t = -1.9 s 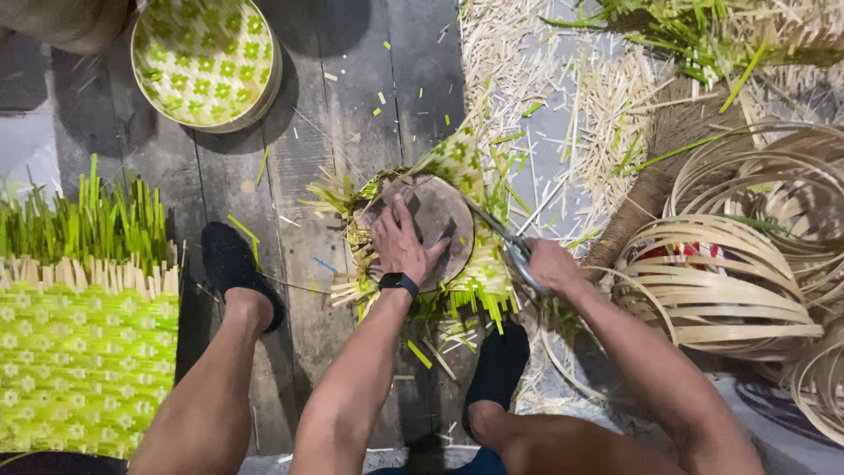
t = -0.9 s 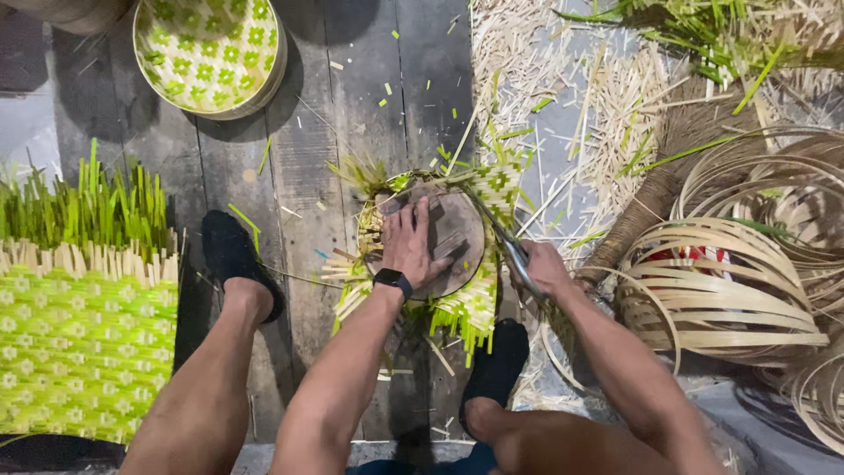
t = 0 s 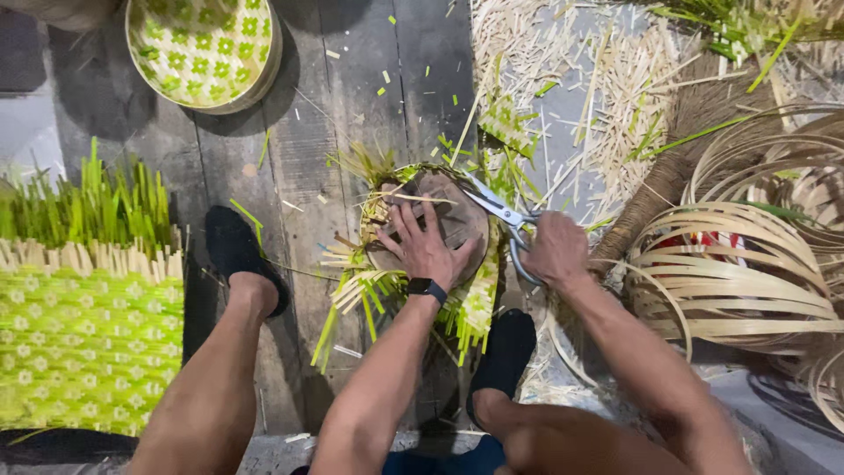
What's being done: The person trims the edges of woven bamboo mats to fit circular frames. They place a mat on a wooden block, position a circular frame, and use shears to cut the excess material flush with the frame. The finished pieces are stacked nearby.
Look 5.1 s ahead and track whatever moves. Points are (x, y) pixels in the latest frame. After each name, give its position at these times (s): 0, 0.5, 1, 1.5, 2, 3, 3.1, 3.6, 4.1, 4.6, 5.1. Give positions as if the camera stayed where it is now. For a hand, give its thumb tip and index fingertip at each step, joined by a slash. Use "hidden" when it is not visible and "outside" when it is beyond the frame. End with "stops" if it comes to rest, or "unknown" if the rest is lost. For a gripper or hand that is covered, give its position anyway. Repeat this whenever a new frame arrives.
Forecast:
large metal shears: (512, 219) (509, 206) (522, 204) (508, 200) (507, 196) (500, 212) (485, 200) (490, 189) (501, 191) (490, 188) (503, 190)
round wooden block in bamboo frame: (430, 231) (425, 237) (432, 241) stops
green woven bamboo mat edging: (468, 306) (442, 316) (402, 321) (372, 293) (361, 265) (422, 172) (440, 164) (470, 163) (478, 158) (476, 173) (485, 172)
left hand: (474, 242)/(424, 197) (468, 256)/(434, 204) (460, 284)/(455, 220) (464, 232)/(397, 216) (468, 245)/(416, 208) (455, 277)/(442, 216) (452, 283)/(445, 223) (444, 286)/(455, 233) (478, 253)/(423, 207) (463, 273)/(441, 213) (455, 289)/(456, 225)
right hand: (522, 239)/(542, 228) (527, 213)/(541, 205) (528, 208)/(542, 189) (526, 208)/(541, 193) (515, 209)/(543, 188) (503, 185)/(512, 170) (511, 186)/(519, 174) (533, 193)/(541, 180) (528, 198)/(525, 180) (523, 194)/(532, 182) (530, 201)/(536, 187)

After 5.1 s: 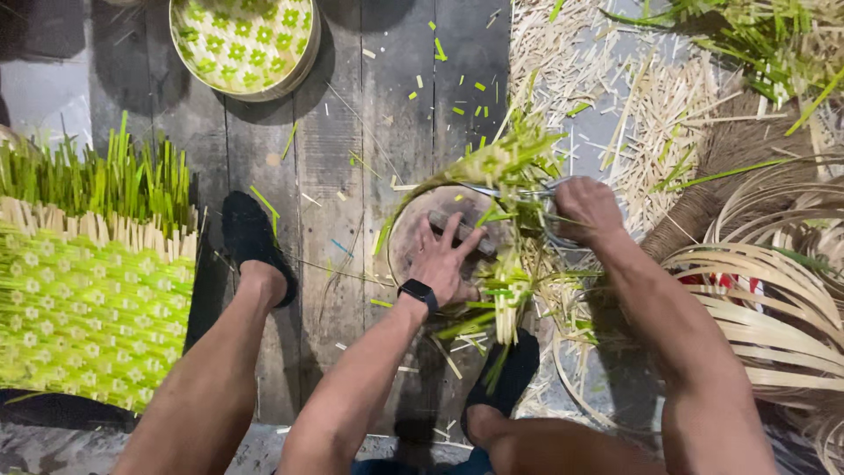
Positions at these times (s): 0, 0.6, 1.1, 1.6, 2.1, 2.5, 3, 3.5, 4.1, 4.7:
large metal shears: (533, 198) (536, 204) (531, 197) (529, 200) (524, 202) (758, 116) (626, 196) (604, 166) stops
round wooden block in bamboo frame: (450, 245) (452, 251) (449, 245) (448, 249) (450, 253) (442, 240) (451, 242) (467, 244) (465, 245) (460, 245)
green woven bamboo mat edging: (517, 178) (536, 196) (561, 187) (570, 200) (569, 203) (665, 44) (720, 38) (720, 38) hidden hidden
left hand: (473, 293)/(482, 229) (454, 300)/(487, 248) (481, 268)/(460, 214) (475, 283)/(471, 222) (470, 293)/(477, 229) (473, 246)/(427, 210) (438, 205)/(414, 185) (490, 205)/(479, 176) (498, 206)/(486, 176) (495, 208)/(487, 182)
right hand: (558, 212)/(567, 198) (564, 207)/(579, 204) (562, 203)/(555, 188) (548, 201)/(548, 184) (560, 185)/(572, 169) (720, 143)/(755, 135) (636, 188)/(661, 197) (537, 224)/(550, 220) (524, 231)/(529, 235) (511, 266)/(517, 268)

